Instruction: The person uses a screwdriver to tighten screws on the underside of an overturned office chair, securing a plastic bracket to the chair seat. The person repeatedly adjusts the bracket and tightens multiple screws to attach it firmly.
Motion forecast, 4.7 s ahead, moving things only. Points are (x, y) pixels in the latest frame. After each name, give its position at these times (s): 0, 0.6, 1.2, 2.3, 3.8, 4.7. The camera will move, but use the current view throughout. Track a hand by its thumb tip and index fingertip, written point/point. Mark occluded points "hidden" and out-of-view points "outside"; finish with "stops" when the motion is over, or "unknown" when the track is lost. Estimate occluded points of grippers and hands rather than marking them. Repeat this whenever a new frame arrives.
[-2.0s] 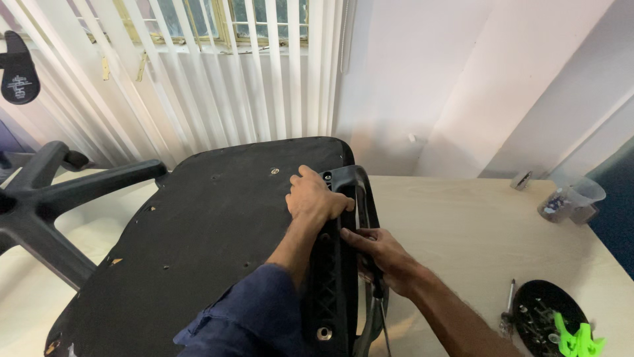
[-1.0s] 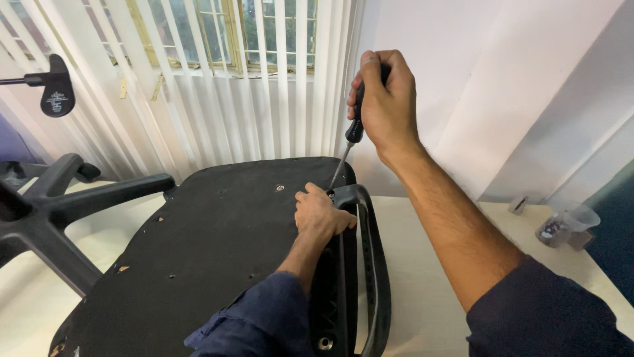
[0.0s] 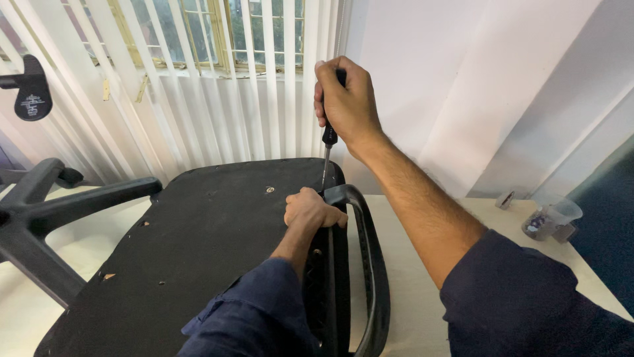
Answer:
black-handled screwdriver: (329, 139) (331, 132) (338, 141) (338, 150) (337, 144) (330, 146)
black plastic armrest bracket: (328, 268) (328, 268) (326, 272) (327, 276) (339, 275) (342, 274)
left hand: (344, 224)/(309, 204) (342, 226)/(309, 207) (346, 226)/(307, 202) (339, 246)/(317, 240) (342, 229)/(325, 236) (345, 228)/(325, 239)
right hand: (317, 63)/(318, 84) (318, 64)/(342, 67) (324, 89)/(343, 93) (324, 112)/(339, 101) (330, 116)/(334, 101) (317, 117)/(321, 93)

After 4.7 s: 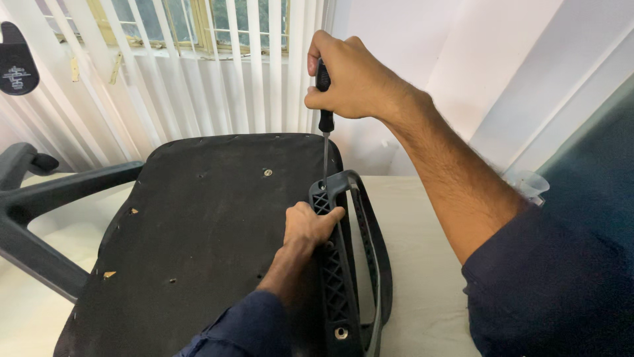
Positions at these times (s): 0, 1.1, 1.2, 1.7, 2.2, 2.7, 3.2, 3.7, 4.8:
black-handled screwdriver: (326, 126) (326, 133) (324, 132) (321, 139) (328, 106) (417, 187) (428, 239) (402, 238) hidden
black plastic armrest bracket: (337, 258) (335, 258) (335, 257) (335, 261) (331, 260) (333, 265) (328, 263) (317, 268) (318, 271)
left hand: (340, 211)/(319, 224) (337, 208)/(317, 224) (338, 208)/(315, 222) (337, 211)/(315, 227) (333, 212)/(301, 230) (331, 211)/(303, 210) (318, 232)/(295, 231) (303, 240)/(287, 244) (133, 253)/(80, 264)
right hand: (313, 94)/(317, 68) (318, 109)/(322, 99) (311, 108)/(317, 94) (319, 123)/(315, 109) (338, 73)/(351, 45) (463, 162)/(468, 170) (471, 234)/(488, 254) (437, 201)/(435, 208) (289, 248)/(328, 245)

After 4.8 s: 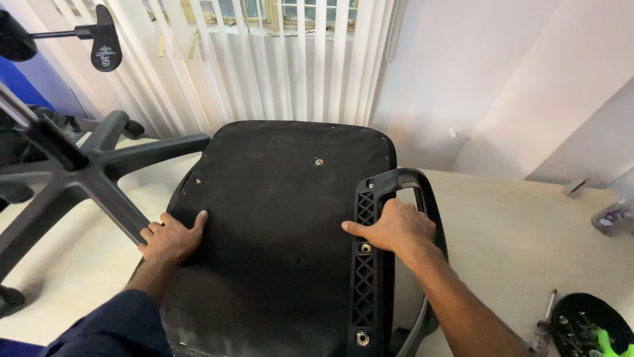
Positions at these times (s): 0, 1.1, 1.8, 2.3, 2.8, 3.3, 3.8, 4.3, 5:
black-handled screwdriver: hidden hidden (395, 195) (405, 189) (429, 192) (431, 145) (447, 137) (411, 111) (361, 111)
black chair seat: (279, 230) (279, 231) (276, 223) (289, 219) (296, 218) (291, 210) stops
black plastic armrest bracket: (372, 258) (398, 248) (406, 253) (424, 244) (430, 245) (434, 243) (431, 240) (412, 238) (404, 239)
left hand: (204, 215)/(162, 219) (207, 227)/(163, 238) (185, 242)/(155, 259) (204, 250)/(169, 273) (247, 233)/(220, 222) (400, 190)/(366, 188) (434, 211)/(398, 214) (417, 208)/(375, 198) (411, 208)/(368, 197)
right hand: (345, 231)/(385, 232) (362, 217)/(392, 212) (367, 222)/(391, 195) (386, 222)/(407, 189) (402, 194)/(421, 180) (438, 109)/(452, 95) (476, 89)/(492, 83) (423, 58)/(436, 45) (333, 78)/(340, 66)

